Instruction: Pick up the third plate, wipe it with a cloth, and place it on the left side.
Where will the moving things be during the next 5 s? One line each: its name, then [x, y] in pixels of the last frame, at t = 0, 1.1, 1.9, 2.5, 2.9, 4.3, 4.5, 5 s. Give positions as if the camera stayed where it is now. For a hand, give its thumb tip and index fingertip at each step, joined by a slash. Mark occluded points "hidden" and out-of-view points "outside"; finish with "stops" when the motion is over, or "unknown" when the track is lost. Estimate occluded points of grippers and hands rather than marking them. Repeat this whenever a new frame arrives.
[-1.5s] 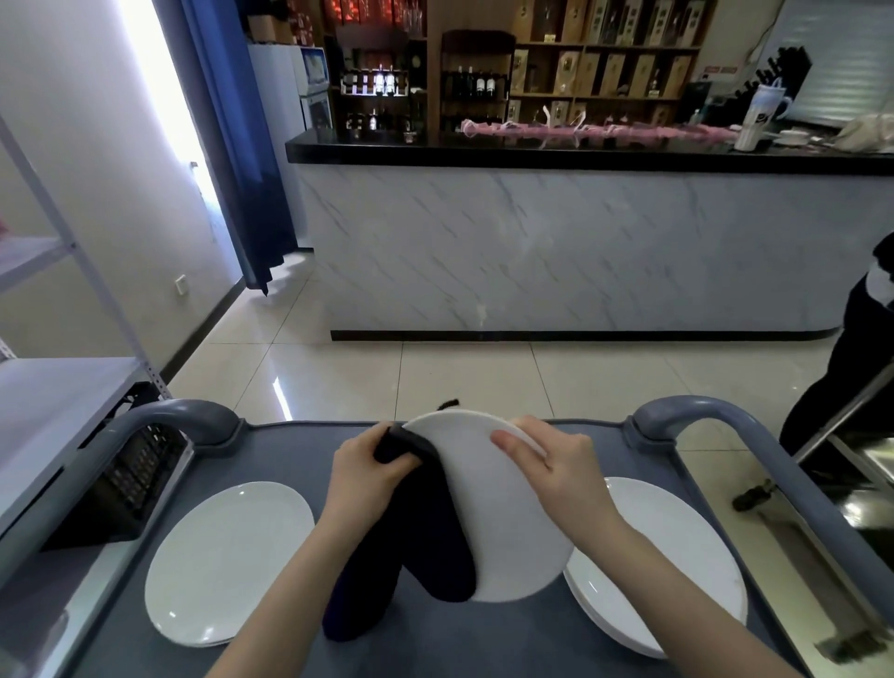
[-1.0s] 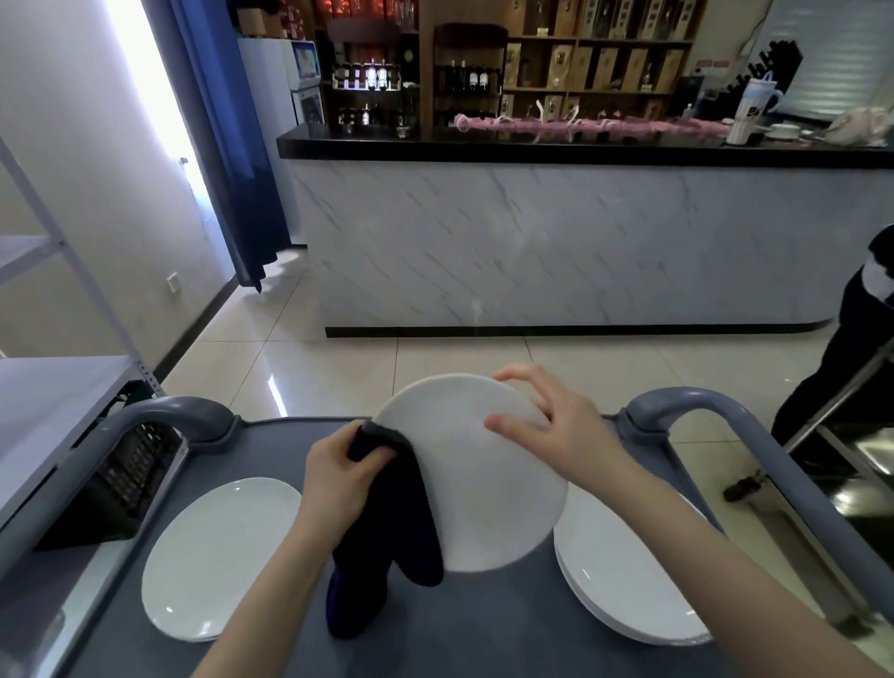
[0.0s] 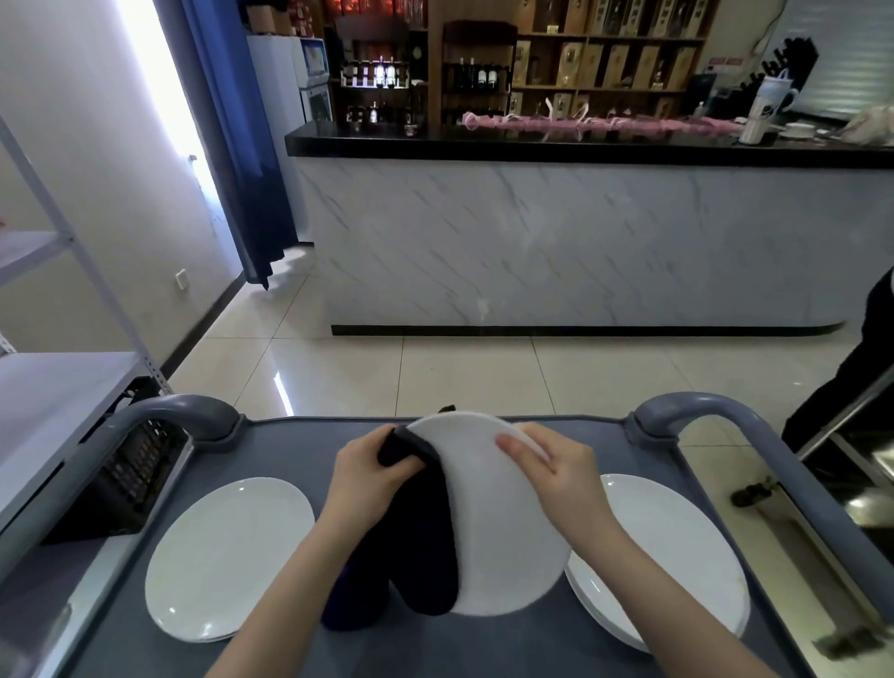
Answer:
white round plate: [483, 513] [483, 485] [491, 450] [485, 485] [474, 459] [498, 460] [483, 466] [463, 490]
purple and gray cloth: [405, 538] [435, 546] [434, 531] [438, 539] [445, 522] [426, 569] [447, 562] [429, 588]
left hand: [417, 459]/[417, 457] [433, 496]/[449, 473] [475, 535]/[462, 464] [457, 470]/[449, 419] [475, 469]/[476, 401] [476, 544]/[469, 472] [481, 517]/[485, 443] [408, 502]/[424, 482]
right hand: [502, 434]/[501, 454] [490, 445]/[509, 448] [480, 464]/[488, 463] [501, 492]/[493, 451] [495, 492]/[474, 445] [517, 476]/[510, 434] [501, 493]/[487, 451] [494, 509]/[471, 459]

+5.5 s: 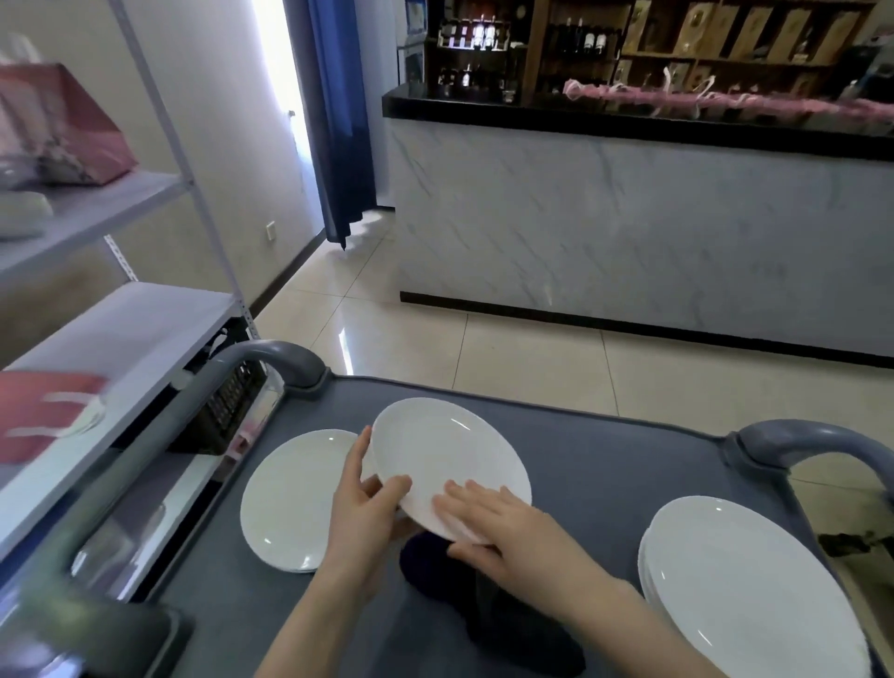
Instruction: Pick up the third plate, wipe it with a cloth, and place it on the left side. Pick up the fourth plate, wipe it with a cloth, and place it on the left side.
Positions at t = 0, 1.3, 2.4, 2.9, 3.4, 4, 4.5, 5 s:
white round plate: [447, 464] [325, 499] [307, 496] stops
purple and gray cloth: [489, 604] [489, 604] [489, 604] [489, 604] [489, 604] [489, 604] [494, 591] [487, 574]
white round plate: [754, 594] [754, 594] [754, 594] [662, 574] [650, 570] [561, 509] [573, 513] [578, 534]
left hand: [406, 483]/[382, 427] [253, 513]/[242, 469] [595, 520]/[603, 506] [669, 581]/[664, 528] [661, 578]/[658, 523] [544, 526]/[548, 477] [480, 523]/[466, 493] [463, 515]/[454, 515]
right hand: [454, 537]/[432, 489] [374, 510]/[380, 464] [687, 538]/[688, 510] [815, 626]/[823, 579] [821, 623]/[814, 565] [682, 552]/[679, 513] [655, 541]/[654, 507] [660, 557]/[659, 518]

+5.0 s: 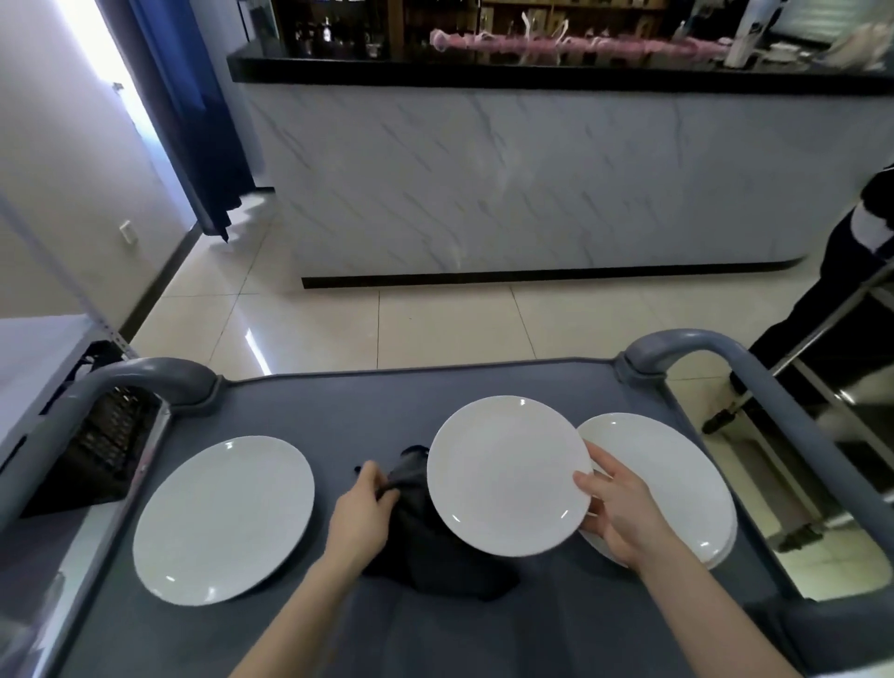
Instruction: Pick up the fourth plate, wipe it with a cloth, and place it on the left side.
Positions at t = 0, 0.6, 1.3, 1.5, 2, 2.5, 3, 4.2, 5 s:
purple and gray cloth: [426, 538] [453, 488] [453, 448] [442, 476] [458, 477] [474, 494] [469, 506] [445, 500] [448, 507]
white round plate: [510, 475] [478, 457] [478, 463] [493, 435] [476, 431] [511, 485] [507, 488] [485, 455] [493, 473]
left hand: [391, 490]/[381, 493] [468, 462]/[494, 422] [492, 428]/[493, 376] [473, 465]/[467, 410] [516, 433]/[516, 379] [483, 422]/[485, 417] [490, 418]/[485, 424] [437, 397]/[444, 408] [449, 410]/[443, 423]
right hand: [572, 477]/[567, 443] [547, 460]/[537, 423] [556, 457]/[548, 415] [572, 433]/[564, 392] [537, 448]/[524, 408] [561, 421]/[532, 402] [530, 408]/[526, 416] [562, 389]/[554, 395] [546, 392]/[534, 403]

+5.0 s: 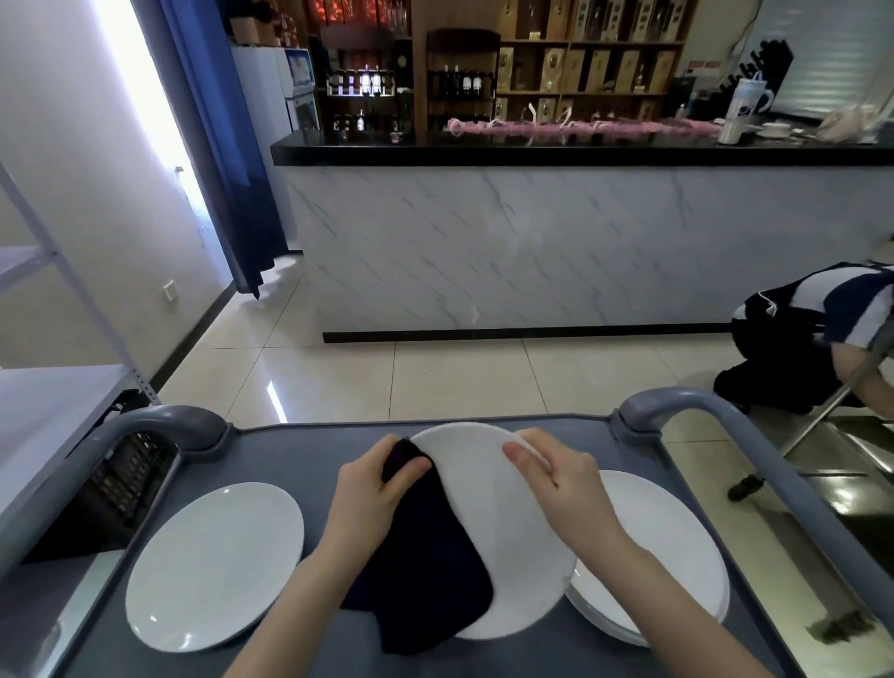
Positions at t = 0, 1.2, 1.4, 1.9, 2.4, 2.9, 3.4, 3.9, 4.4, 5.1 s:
purple and gray cloth: [422, 556] [415, 545] [420, 549] [414, 545] [403, 537] [410, 541] [412, 542] [397, 546] [411, 544] [413, 546]
white round plate: [483, 530] [464, 501] [465, 502] [479, 546] [471, 504] [449, 486] [470, 539] [458, 516] [446, 485] [449, 495]
left hand: [425, 459]/[417, 470] [393, 440]/[395, 460] [393, 447]/[396, 463] [452, 454]/[439, 463] [406, 434]/[397, 458] [373, 450]/[376, 474] [441, 456]/[429, 458] [400, 449]/[387, 470] [374, 458]/[381, 466] [378, 456]/[383, 462]
right hand: [510, 442]/[501, 454] [529, 432]/[511, 452] [531, 440]/[513, 454] [497, 452]/[488, 470] [496, 431]/[497, 407] [514, 427]/[508, 457] [469, 451]/[468, 464] [487, 445]/[486, 423] [518, 426]/[512, 459] [514, 437]/[504, 458]

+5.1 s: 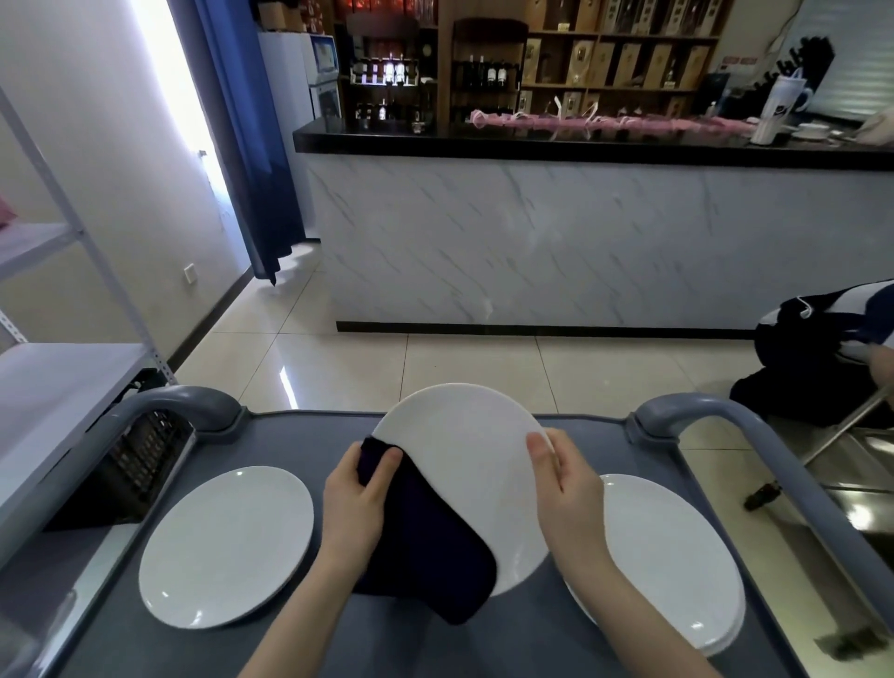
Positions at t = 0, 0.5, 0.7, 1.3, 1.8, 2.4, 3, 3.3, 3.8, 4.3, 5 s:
purple and gray cloth: [423, 540] [411, 538] [424, 536] [425, 537] [420, 530] [428, 557] [407, 554] [403, 555] [438, 533] [439, 532] [426, 530]
white round plate: [462, 491] [473, 518] [460, 478] [475, 481] [488, 510] [503, 508] [500, 472] [503, 464] [506, 465] [522, 468] [512, 457]
left hand: [391, 448]/[397, 454] [417, 444]/[414, 458] [388, 449]/[393, 457] [406, 438]/[412, 441] [435, 444]/[450, 455] [478, 521]/[491, 486] [457, 485]/[484, 474] [469, 500]/[489, 466] [496, 491]/[494, 432] [499, 490]/[507, 439] [482, 501]/[487, 446]
right hand: [531, 436]/[520, 456] [481, 436]/[483, 446] [528, 426]/[519, 449] [529, 419]/[521, 434] [497, 461]/[483, 464] [519, 477]/[506, 474] [496, 457]/[510, 451] [478, 441]/[493, 464] [507, 481]/[495, 450] [532, 471]/[519, 439] [531, 465]/[518, 426]

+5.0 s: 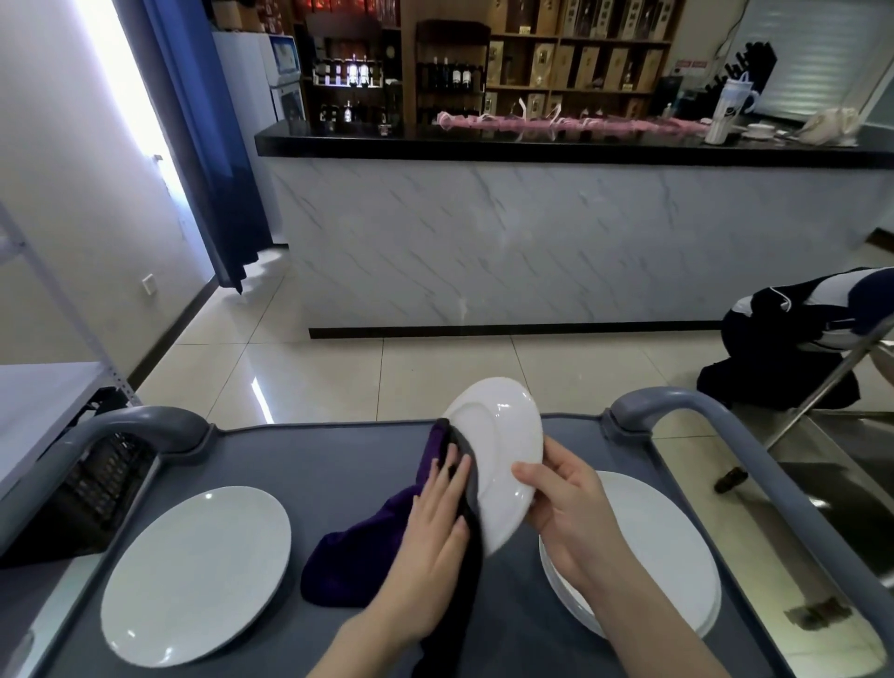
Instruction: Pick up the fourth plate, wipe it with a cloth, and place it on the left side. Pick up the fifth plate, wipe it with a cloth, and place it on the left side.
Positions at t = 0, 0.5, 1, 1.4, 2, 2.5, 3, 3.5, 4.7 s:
purple and gray cloth: [408, 542] [407, 548] [402, 569] [409, 563] stops
white round plate: [492, 464] [477, 512] [485, 464] [383, 462] [239, 517] [173, 552] [170, 563] [176, 565] [236, 556]
left hand: [463, 510]/[466, 454] [445, 457]/[450, 413] [451, 553]/[461, 507] [344, 441]/[310, 415] [191, 557]/[157, 515] [128, 591]/[104, 558] [122, 617]/[89, 579] [122, 622]/[87, 585] [558, 518]/[552, 487]
right hand: [511, 471]/[496, 432] [502, 504]/[482, 465] [511, 467]/[499, 432] [414, 522]/[380, 471] [324, 517]/[332, 463] [269, 556]/[277, 510] [264, 570]/[268, 520] [264, 572]/[278, 517] [635, 535]/[630, 510]

